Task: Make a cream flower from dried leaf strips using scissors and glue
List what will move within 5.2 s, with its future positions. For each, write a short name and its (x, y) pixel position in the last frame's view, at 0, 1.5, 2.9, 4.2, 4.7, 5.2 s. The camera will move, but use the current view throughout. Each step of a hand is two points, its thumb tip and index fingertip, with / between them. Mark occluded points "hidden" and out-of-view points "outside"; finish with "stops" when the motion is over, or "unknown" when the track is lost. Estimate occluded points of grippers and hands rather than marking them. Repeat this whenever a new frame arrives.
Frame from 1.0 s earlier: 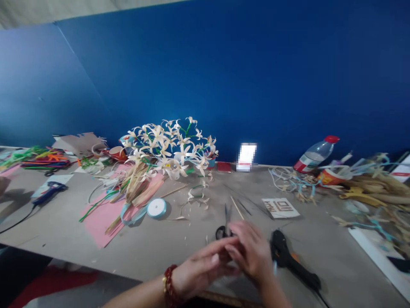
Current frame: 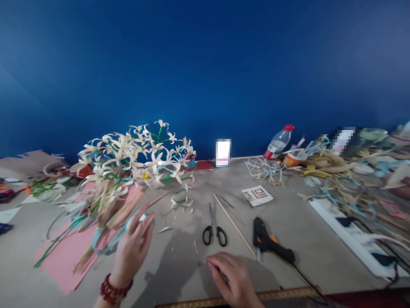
thin green wire stem: hidden hidden (195, 232) (235, 221) (229, 223) (247, 212)
narrow dried leaf strip: (165, 229) (164, 228) (195, 245) (196, 257) (196, 257) (192, 250)
left hand: (151, 227)/(154, 219) (158, 231)/(163, 229) (191, 235)/(190, 237) (167, 211)/(172, 215) (182, 221)/(186, 223) (188, 245)/(188, 250)

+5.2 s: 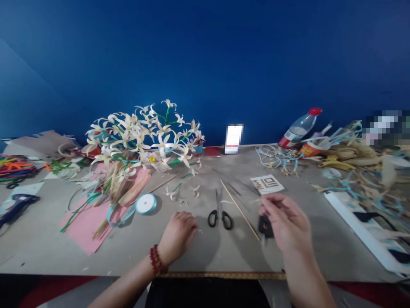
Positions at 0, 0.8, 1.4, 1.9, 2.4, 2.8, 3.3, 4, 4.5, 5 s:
black hot glue gun: (266, 227) (266, 227) (266, 227) (266, 227) (266, 227) (266, 227) (272, 227) (291, 222) (240, 233) (231, 232)
thin green wire stem: (258, 200) (239, 206) (218, 221) (214, 223) (209, 226) (211, 225) (209, 221) (206, 214) (206, 216) (205, 217)
narrow dried leaf strip: (198, 230) (166, 202) (171, 206) stops
left hand: (194, 226)/(194, 230) (158, 195)/(163, 191) (219, 223)/(217, 225) (214, 223)/(213, 227) (205, 229)/(208, 233) (207, 229)/(210, 231) (208, 219)/(211, 228) (204, 214)/(207, 220) (205, 216)/(208, 224) (204, 217)/(208, 224)
right hand: (265, 200)/(267, 199) (244, 205)/(244, 205) (221, 223)/(220, 219) (216, 221)/(215, 223) (213, 225)/(213, 228) (225, 227)/(223, 220) (279, 235)/(275, 223) (297, 226)/(273, 227) (241, 244)/(227, 236) (232, 243)/(224, 236)

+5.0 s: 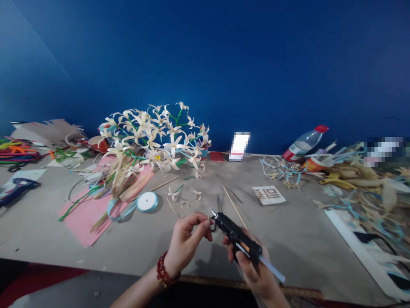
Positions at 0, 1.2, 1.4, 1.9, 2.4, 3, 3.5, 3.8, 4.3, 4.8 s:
black hot glue gun: (237, 238) (237, 237) (236, 238) (235, 239) (237, 234) (274, 217) (276, 227) (272, 225) stops
thin green wire stem: (209, 220) (209, 221) (209, 221) (208, 221) (201, 221) (184, 216) (187, 218) stops
left hand: (209, 220)/(212, 228) (210, 220)/(213, 228) (210, 220)/(213, 228) (209, 220)/(212, 228) (205, 220)/(209, 229) (182, 219)/(184, 225) (186, 221)/(188, 225) stops
right hand: (235, 249)/(227, 242) (232, 245)/(227, 244) (233, 245)/(227, 245) (232, 246)/(226, 246) (233, 241)/(232, 232) (279, 226)/(279, 218) (284, 237)/(279, 228) (279, 233)/(274, 224) (291, 210)/(284, 206) (274, 190)/(270, 190)

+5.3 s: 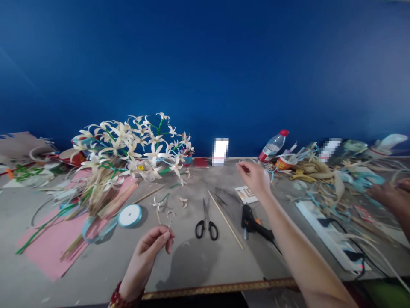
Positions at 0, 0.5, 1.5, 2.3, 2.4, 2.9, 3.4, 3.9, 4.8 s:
thin green wire stem: (170, 229) (171, 230) (166, 229) (181, 222) (182, 222) (182, 223) (185, 226) stops
curled cream leaf petal: (171, 213) (171, 213) (179, 216) (186, 224) (186, 224) (189, 223) (187, 220) stops
left hand: (167, 232)/(170, 238) (170, 232)/(173, 239) (165, 231)/(168, 238) (180, 225)/(183, 231) (180, 225)/(183, 232) (181, 224)/(182, 235) (185, 227)/(185, 239) stops
right hand: (241, 167)/(238, 167) (231, 195)/(232, 200) (185, 213)/(183, 216) (188, 224)/(187, 227) (188, 225)/(188, 230) (189, 223)/(192, 227) (194, 220)/(194, 224) (196, 219)/(195, 221) (195, 218)/(194, 220)

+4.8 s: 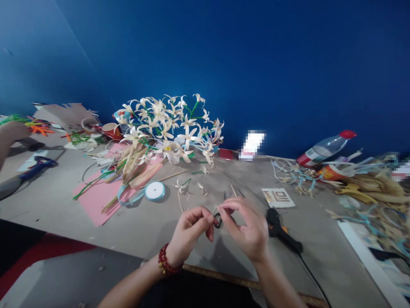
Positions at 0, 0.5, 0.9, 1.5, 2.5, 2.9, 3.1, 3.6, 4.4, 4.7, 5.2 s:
thin green wire stem: (213, 215) (213, 215) (212, 218) (210, 221) (211, 219) (214, 222) (213, 223) (213, 222) (212, 223) (211, 221) (190, 215)
curled cream leaf petal: (217, 208) (217, 207) (216, 208) (206, 207) (216, 206) (220, 210) (218, 209) (219, 209) (219, 208) (216, 207) (195, 198)
left hand: (213, 216)/(213, 226) (212, 216)/(213, 226) (213, 215)/(214, 225) (209, 218)/(212, 229) (212, 219)/(214, 228) (215, 221)/(218, 234) (214, 222)/(217, 234) (212, 221)/(216, 231) (213, 220)/(216, 231) (211, 218)/(215, 229) (191, 210)/(194, 217)
right hand: (223, 209)/(222, 211) (222, 209)/(222, 206) (230, 212)/(229, 206) (216, 218)/(213, 219) (214, 216)/(217, 221) (224, 214)/(223, 219) (222, 214)/(222, 221) (222, 214)/(221, 218) (222, 214)/(222, 218) (223, 211)/(219, 214) (211, 216)/(210, 219)

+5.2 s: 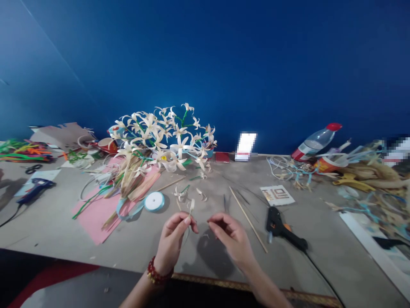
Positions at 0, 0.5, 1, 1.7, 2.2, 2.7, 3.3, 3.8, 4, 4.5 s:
black hot glue gun: (283, 229) (283, 229) (280, 226) (292, 222) (298, 240) (243, 240) (243, 239) (240, 239) (243, 239) (240, 242)
thin green wire stem: (189, 223) (185, 222) (193, 221) (195, 221) (213, 219) stops
curled cream leaf petal: (192, 205) (187, 206) (194, 206) (197, 207) (218, 204) (214, 203) stops
left hand: (190, 218)/(193, 225) (187, 219)/(190, 225) (192, 220)/(193, 224) (195, 219)/(196, 224) (213, 217)/(215, 226) (210, 216)/(212, 226) stops
right hand: (210, 222)/(209, 224) (211, 225)/(211, 225) (288, 233)/(283, 218) (295, 232)/(294, 222) (278, 240)/(267, 243) (238, 241)/(235, 240) (237, 241)/(235, 240) (235, 241)/(234, 239) (237, 241)/(237, 240) (238, 246)/(237, 246)

